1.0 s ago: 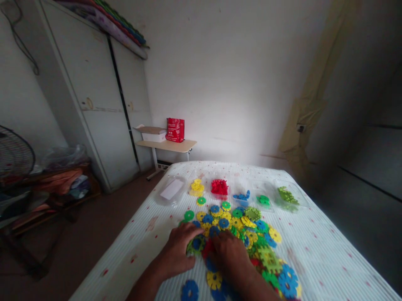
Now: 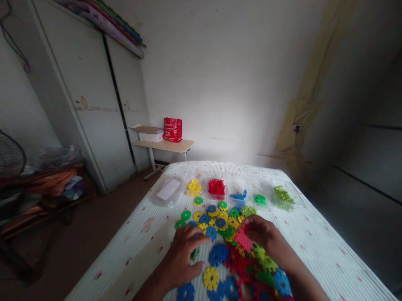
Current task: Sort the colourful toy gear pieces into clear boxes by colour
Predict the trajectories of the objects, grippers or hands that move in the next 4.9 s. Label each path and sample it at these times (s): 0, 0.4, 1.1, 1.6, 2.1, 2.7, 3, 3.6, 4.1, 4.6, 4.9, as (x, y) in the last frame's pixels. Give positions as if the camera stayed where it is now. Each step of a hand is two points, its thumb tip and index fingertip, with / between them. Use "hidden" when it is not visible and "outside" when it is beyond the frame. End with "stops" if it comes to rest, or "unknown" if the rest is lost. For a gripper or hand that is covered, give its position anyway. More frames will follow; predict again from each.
red square gear plate: (243, 240) (230, 255) (228, 254) (218, 183) hidden hidden hidden hidden hidden hidden hidden
left hand: (197, 263)/(211, 242) (218, 273)/(222, 258) (211, 261)/(214, 256) (198, 240)/(202, 240) (212, 253)/(218, 256) (246, 265)/(244, 263) (229, 245)/(237, 242) (239, 278)/(251, 283) (226, 196)/(228, 192) (231, 204)/(231, 202) (260, 266)/(277, 266)
right hand: (245, 231)/(243, 228) (239, 254)/(233, 252) (233, 258)/(229, 258) (225, 180)/(226, 178) (286, 213)/(284, 214) (291, 224)/(288, 225) (290, 224)/(287, 224) (288, 225)/(284, 225) stops

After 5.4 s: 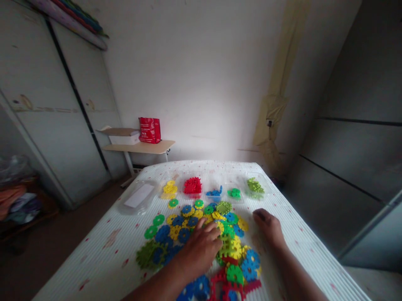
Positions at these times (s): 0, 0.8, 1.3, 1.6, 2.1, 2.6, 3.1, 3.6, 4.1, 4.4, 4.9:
red toothed strip: (252, 286) hidden hidden hidden (201, 187) hidden hidden hidden hidden hidden hidden
small red connector piece: hidden hidden (219, 275) (219, 275) (193, 263) (194, 263) (194, 262) (195, 265) (193, 260) (187, 251) (181, 245)
red square frame piece: (219, 283) (219, 283) (219, 283) (219, 283) (219, 283) (219, 283) (219, 283) (218, 282) (217, 270) (214, 238) (202, 196)
left hand: (219, 249)/(222, 251) (204, 279)/(208, 288) outside (209, 288)/(211, 289) (194, 264)/(199, 261) (196, 265)/(198, 261) (192, 263)/(200, 259) (193, 265)/(202, 260) (191, 263)/(200, 258) (188, 253)/(194, 249) (184, 248)/(189, 240)
right hand: (254, 215)/(252, 219) (234, 257)/(233, 264) (258, 291)/(249, 292) (253, 275)/(252, 283) (200, 193)/(201, 191) (201, 177)/(203, 170) (240, 234)/(239, 237) (227, 280)/(221, 283) (227, 271)/(225, 268) (214, 236)/(219, 236) (201, 195)/(203, 195)

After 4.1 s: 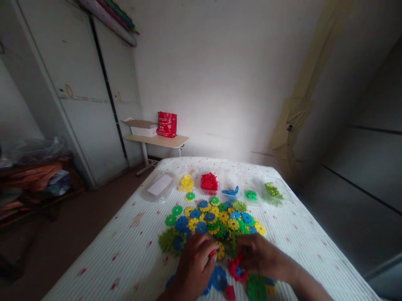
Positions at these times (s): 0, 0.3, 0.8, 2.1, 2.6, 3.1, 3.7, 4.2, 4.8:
small red connector piece: (212, 253) (207, 243) (201, 237) hidden hidden hidden hidden hidden hidden
red square frame piece: (237, 268) (236, 236) (221, 193) hidden hidden hidden hidden hidden hidden
red toothed strip: hidden (241, 269) (241, 269) (248, 271) (235, 249) (213, 182) hidden hidden hidden
small red block: (231, 293) (231, 293) (231, 293) (231, 293) (231, 293) (231, 293) (231, 293) (213, 180) hidden
left hand: (210, 255)/(219, 252) (207, 246)/(213, 243) (203, 240)/(208, 234) (237, 269)/(239, 274) (226, 249)/(228, 254) (218, 188)/(218, 186) (229, 293)/(231, 300) (217, 185)/(215, 180) (181, 208)/(183, 208)
right hand: (247, 270)/(245, 267) (236, 234)/(240, 234) (220, 192)/(221, 192) (279, 218)/(277, 217) (276, 219)/(274, 218) (274, 219)/(271, 218) (271, 220)/(268, 219) stops

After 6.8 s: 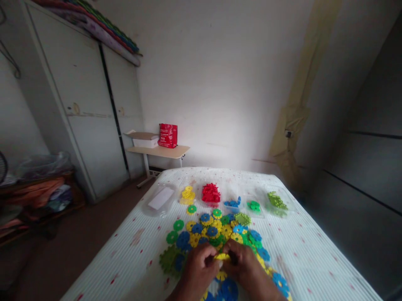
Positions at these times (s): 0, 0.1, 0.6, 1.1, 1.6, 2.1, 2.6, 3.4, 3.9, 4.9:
yellow gear disc: (222, 257) (218, 252) (188, 191) hidden hidden hidden hidden hidden hidden hidden
yellow gear disc: hidden hidden hidden hidden (268, 241) (235, 235) (220, 246) (184, 185) hidden hidden
left hand: (218, 265)/(216, 269) (213, 258)/(211, 264) (186, 190)/(184, 187) (180, 235)/(182, 233) (179, 234)/(182, 233) (179, 234)/(182, 234) (204, 251)/(207, 245) (188, 188)/(189, 189) (180, 229)/(184, 227) (179, 231)/(184, 229)
right hand: (227, 267)/(226, 262) (228, 266)/(224, 257) (247, 238)/(248, 240) (266, 272)/(261, 260) (266, 241)/(266, 248) (238, 240)/(235, 241) (226, 251)/(220, 230) (229, 250)/(222, 247) (229, 228)/(222, 228) (205, 218)/(203, 220)

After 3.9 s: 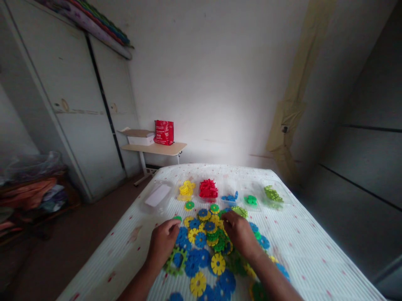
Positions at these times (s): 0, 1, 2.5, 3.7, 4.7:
left hand: (178, 225)/(182, 223) (178, 227)/(182, 225) (179, 227)/(183, 226) (189, 217)/(193, 211) (177, 219)/(185, 217)
right hand: (227, 222)/(220, 222) (203, 213)/(201, 216) (206, 207)/(203, 206) (267, 225)/(265, 224) (266, 224)/(263, 226)

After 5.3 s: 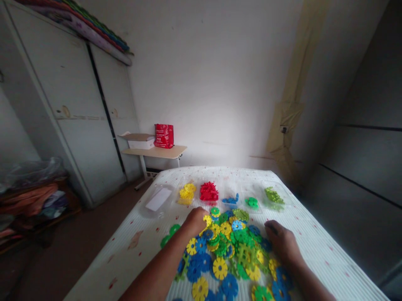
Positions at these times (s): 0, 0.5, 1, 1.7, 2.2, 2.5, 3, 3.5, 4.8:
yellow gear disc: (207, 221) (205, 224) (189, 190) hidden hidden hidden hidden hidden hidden
lime green round gear: (241, 215) (241, 215) (241, 215) (241, 215) (240, 216) (240, 216) (256, 216) (274, 194) hidden
left hand: (202, 223)/(208, 216) (198, 227)/(205, 223) (187, 191)/(187, 187) (161, 234)/(166, 231) stops
right hand: (267, 228)/(264, 230) (267, 228)/(265, 231) (266, 228)/(264, 232) (266, 228)/(261, 226) (244, 223)/(238, 214) (245, 222)/(241, 217) (262, 218)/(261, 213) (280, 187)/(282, 184) (207, 230)/(204, 229)

